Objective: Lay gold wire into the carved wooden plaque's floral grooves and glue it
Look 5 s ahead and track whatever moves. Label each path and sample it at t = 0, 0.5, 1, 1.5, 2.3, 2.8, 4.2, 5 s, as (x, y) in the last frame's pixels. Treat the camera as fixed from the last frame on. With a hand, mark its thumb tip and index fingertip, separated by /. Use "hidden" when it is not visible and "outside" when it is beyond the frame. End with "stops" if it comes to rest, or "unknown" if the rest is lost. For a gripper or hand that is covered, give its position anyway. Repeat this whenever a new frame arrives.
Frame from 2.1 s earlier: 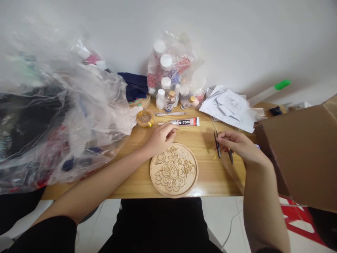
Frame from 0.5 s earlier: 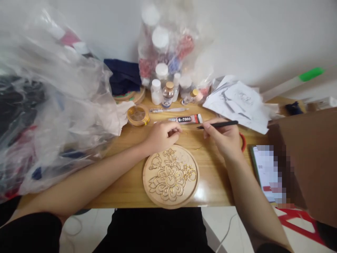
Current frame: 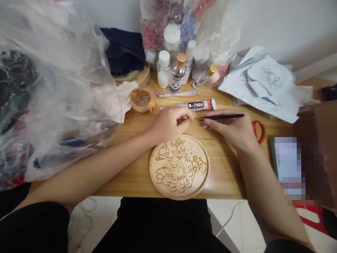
black tweezers: (221, 117) (219, 118) (218, 120) (229, 139) (211, 149) (210, 150) stops
small gold wire piece: (194, 119) (195, 118) (194, 119) (196, 136) (188, 146) stops
left hand: (186, 122)/(192, 123) (186, 122)/(192, 124) (186, 121)/(191, 123) (185, 119)/(190, 121) (186, 120)/(190, 121) (186, 120)/(190, 120) (183, 127)/(188, 130) (171, 157)/(180, 153)
right hand: (203, 122)/(204, 116) (202, 122)/(203, 117) (201, 121)/(202, 119) (206, 142)/(206, 140) (195, 151)/(192, 150) (193, 151)/(192, 151) stops

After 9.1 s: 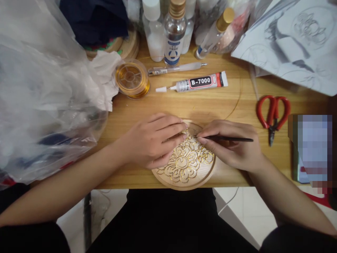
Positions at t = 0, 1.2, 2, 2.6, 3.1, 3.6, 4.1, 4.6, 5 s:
black tweezers: (223, 138) (250, 123) (255, 119) (230, 178) (210, 172) (195, 166) (192, 165) stops
round carved wooden plaque: (184, 154) (183, 154) (180, 154) (185, 173) (183, 168) (181, 166) stops
left hand: (174, 150)/(187, 142) (203, 173)/(197, 143) (204, 170)/(191, 141) (174, 167)/(165, 142) (179, 169)/(170, 142) (181, 171)/(175, 138) (180, 175)/(175, 145) stops
right hand: (201, 141)/(199, 142) (220, 137)/(225, 130) (238, 116)/(227, 112) (222, 171)/(214, 158) (197, 175)/(192, 158) (184, 177)/(179, 159) (184, 175)/(177, 158) stops

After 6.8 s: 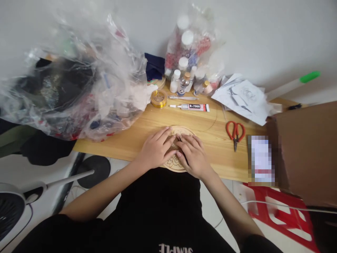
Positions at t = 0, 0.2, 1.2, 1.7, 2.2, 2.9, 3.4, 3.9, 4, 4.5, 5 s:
black tweezers: (183, 150) (185, 150) (218, 158) (220, 156) (221, 169) (225, 167) (232, 166) (229, 169) (227, 171) (221, 174) (227, 167)
thin gold wire strand: hidden hidden hidden hidden hidden hidden (194, 165) (189, 175) (189, 174) (191, 179) (196, 159)
left hand: (175, 150)/(176, 136) (176, 150)/(176, 137) (200, 153)/(199, 151) (199, 155)/(197, 152) (201, 161)/(194, 157) (204, 163)/(202, 157) (178, 164)/(177, 166) (170, 174)/(170, 176) (172, 172)/(171, 175) (180, 178)/(177, 184) (193, 158)/(191, 160)
right hand: (177, 152)/(174, 144) (180, 149)/(176, 143) (226, 152)/(209, 149) (224, 151)/(207, 149) (222, 166)/(205, 160) (230, 164)/(215, 161) (212, 168)/(221, 156) (209, 173)/(216, 163) (206, 176)/(213, 166) (203, 178)/(207, 170) (222, 168)/(218, 155)

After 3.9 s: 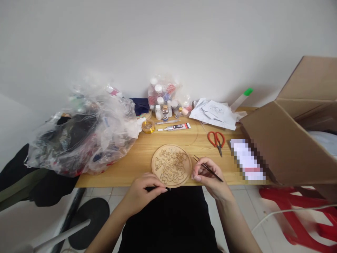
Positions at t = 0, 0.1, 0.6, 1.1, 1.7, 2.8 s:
black tweezers: (208, 169) (208, 171) (204, 175) (203, 166) (207, 168) (213, 180)
thin gold wire strand: (180, 183) (179, 183) (182, 187) (179, 165) (183, 168) (181, 182)
left hand: (165, 188)/(165, 190) (165, 184)/(165, 188) (173, 188)/(172, 195) (173, 163)/(176, 167) (180, 165)/(179, 170) (173, 176)/(166, 181)
right hand: (194, 177)/(198, 166) (193, 180)/(196, 170) (191, 182)/(192, 175) (199, 167)/(196, 158) (199, 174)/(201, 160) (195, 183)/(201, 177)

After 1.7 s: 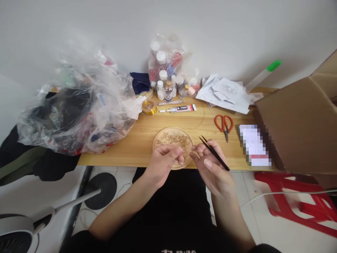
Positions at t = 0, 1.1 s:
black tweezers: (215, 153) (219, 166)
thin gold wire strand: (187, 153) (184, 166)
left hand: (184, 149)/(182, 154) (175, 160)/(168, 164)
right hand: (206, 160)/(209, 145) (198, 168)/(205, 162)

